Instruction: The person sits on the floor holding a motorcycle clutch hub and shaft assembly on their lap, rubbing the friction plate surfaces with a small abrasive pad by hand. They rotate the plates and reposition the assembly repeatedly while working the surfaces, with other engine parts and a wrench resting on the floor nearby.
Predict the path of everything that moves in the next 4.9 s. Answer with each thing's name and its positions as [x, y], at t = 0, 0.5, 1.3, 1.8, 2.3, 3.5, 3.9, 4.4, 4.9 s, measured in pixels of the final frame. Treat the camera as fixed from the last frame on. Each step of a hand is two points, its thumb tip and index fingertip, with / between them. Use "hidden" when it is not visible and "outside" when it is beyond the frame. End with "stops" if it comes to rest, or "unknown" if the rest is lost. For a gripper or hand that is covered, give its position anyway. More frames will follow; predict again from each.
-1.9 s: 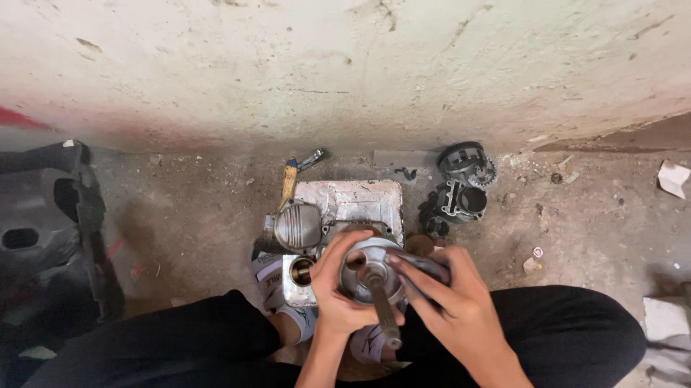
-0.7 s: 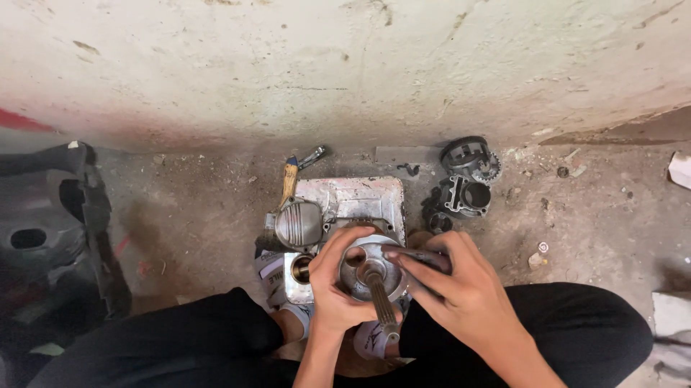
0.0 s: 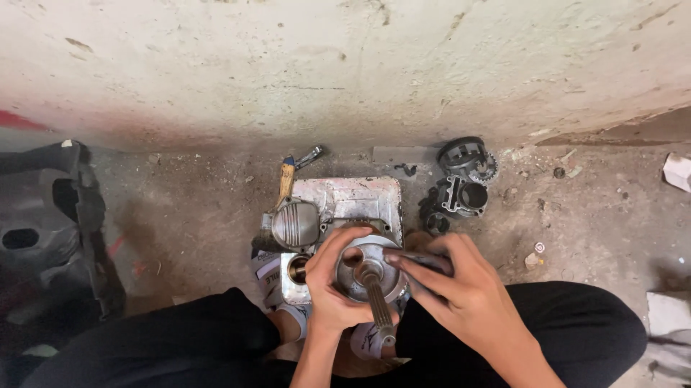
folded dark abrasive pad: [420, 260] [412, 251] [391, 242] [383, 238] [413, 254] [425, 285] [427, 282] [414, 262] [411, 258]
right hand: [414, 286]/[396, 256] [408, 283]/[393, 253] [402, 286]/[375, 254] [392, 279]/[366, 254] [411, 283]/[388, 252] [402, 303]/[404, 273] [404, 299]/[404, 271] [396, 282]/[395, 256] [396, 281]/[395, 255]

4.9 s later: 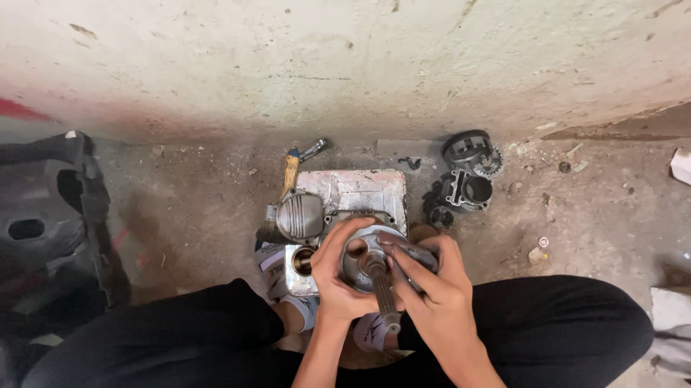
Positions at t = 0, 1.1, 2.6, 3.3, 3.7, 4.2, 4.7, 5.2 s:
folded dark abrasive pad: [411, 250] [411, 248] [425, 265] [412, 254] [410, 250] [427, 267] [425, 266] [412, 249]
left hand: [406, 294]/[366, 222] [407, 289]/[367, 221] [403, 288]/[363, 219] [403, 288]/[363, 219] [402, 287]/[361, 219] [407, 290]/[363, 222] [405, 279]/[363, 220] [407, 283]/[364, 221]
right hand: [397, 273]/[396, 247] [397, 268]/[396, 246] [401, 282]/[402, 253] [396, 279]/[392, 249] [395, 273]/[391, 245] [405, 287]/[404, 256] [402, 288]/[406, 258] [393, 267]/[392, 242]

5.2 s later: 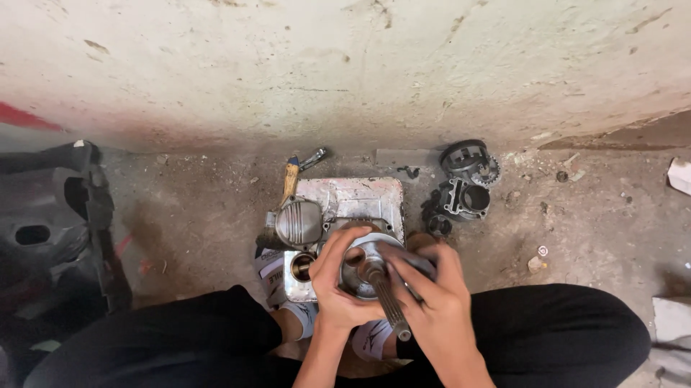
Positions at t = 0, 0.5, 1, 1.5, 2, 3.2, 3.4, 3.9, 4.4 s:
folded dark abrasive pad: [411, 259] [401, 251] [410, 260] [428, 277] [429, 278] [421, 257] [405, 248] [405, 249] [412, 261]
left hand: [405, 292]/[364, 230] [403, 296]/[362, 227] [403, 296]/[365, 228] [408, 299]/[367, 228] [409, 297]/[366, 229] [404, 307]/[367, 230] [408, 305]/[367, 230] [406, 299]/[363, 226] [405, 295]/[361, 227]
right hand: [393, 276]/[391, 251] [385, 273]/[383, 248] [396, 283]/[391, 253] [408, 297]/[405, 266] [404, 292]/[405, 265] [407, 281]/[396, 254] [394, 276]/[387, 251] [395, 276]/[389, 248] [393, 285]/[395, 255]

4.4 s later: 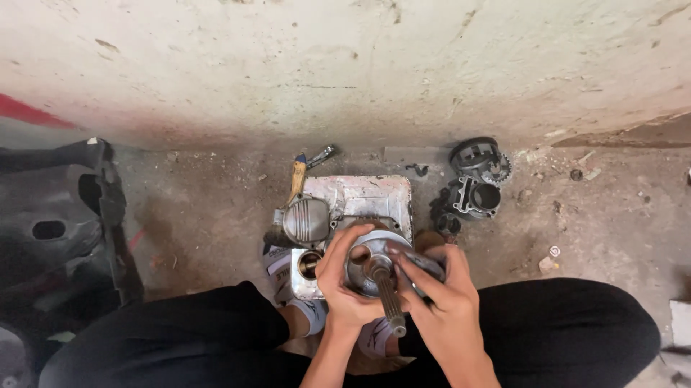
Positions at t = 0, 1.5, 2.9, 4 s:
right hand: [399, 284]/[401, 255] [407, 284]/[408, 258] [402, 277]/[393, 249] [417, 277]/[407, 250]

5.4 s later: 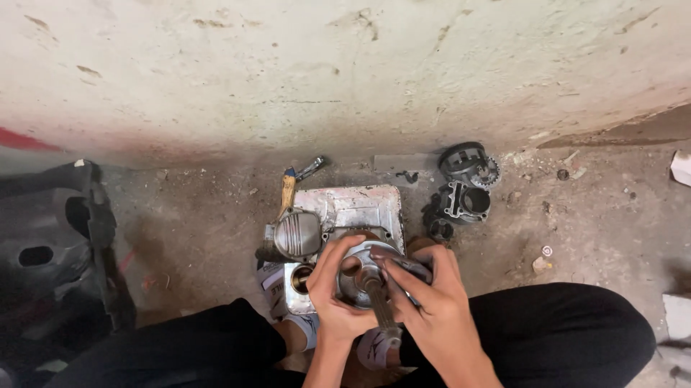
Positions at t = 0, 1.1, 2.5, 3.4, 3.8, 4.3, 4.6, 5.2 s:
folded dark abrasive pad: [405, 263] [422, 275] [414, 271] [419, 284] [418, 281] [426, 291] [411, 271] [426, 290]
left hand: [404, 297]/[360, 238] [409, 317]/[367, 240] [413, 300]/[357, 239] [400, 284]/[356, 240] [409, 295]/[355, 241] [410, 301]/[354, 239] [402, 288]/[357, 240] [408, 309]/[357, 240]
right hand: [395, 289]/[389, 263] [409, 299]/[398, 267] [396, 296]/[397, 264] [400, 303]/[402, 276] [403, 299]/[400, 270] [404, 310]/[403, 280] [396, 300]/[391, 263] [408, 312]/[403, 280]

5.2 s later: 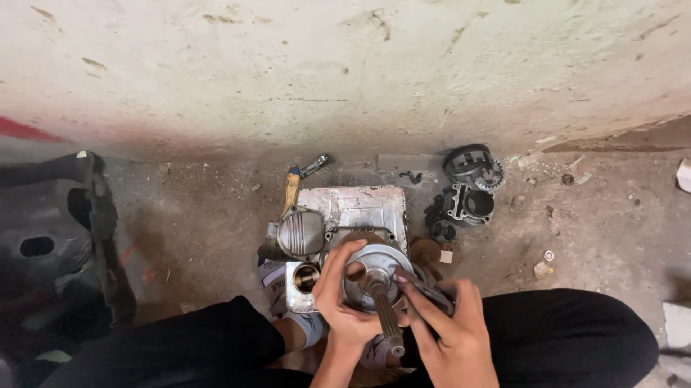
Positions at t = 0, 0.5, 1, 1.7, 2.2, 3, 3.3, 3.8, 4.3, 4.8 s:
folded dark abrasive pad: [431, 293] [424, 278] [406, 262] [423, 285] [413, 264] [425, 281] [431, 299] [428, 287] [418, 276] [423, 286]
left hand: [412, 312]/[362, 242] [415, 307]/[362, 239] [412, 304]/[360, 239] [412, 305]/[362, 242] [415, 305]/[362, 239] [418, 298]/[357, 242] [415, 300]/[358, 243] [420, 299]/[357, 242] [396, 278]/[354, 239] [414, 296]/[355, 244]
right hand: [412, 315]/[407, 282] [408, 298]/[404, 272] [391, 287]/[387, 257] [411, 305]/[402, 277] [400, 289]/[393, 261] [409, 304]/[409, 273] [409, 312]/[412, 284] [409, 303]/[410, 277] [400, 295]/[397, 262] [405, 305]/[403, 273]

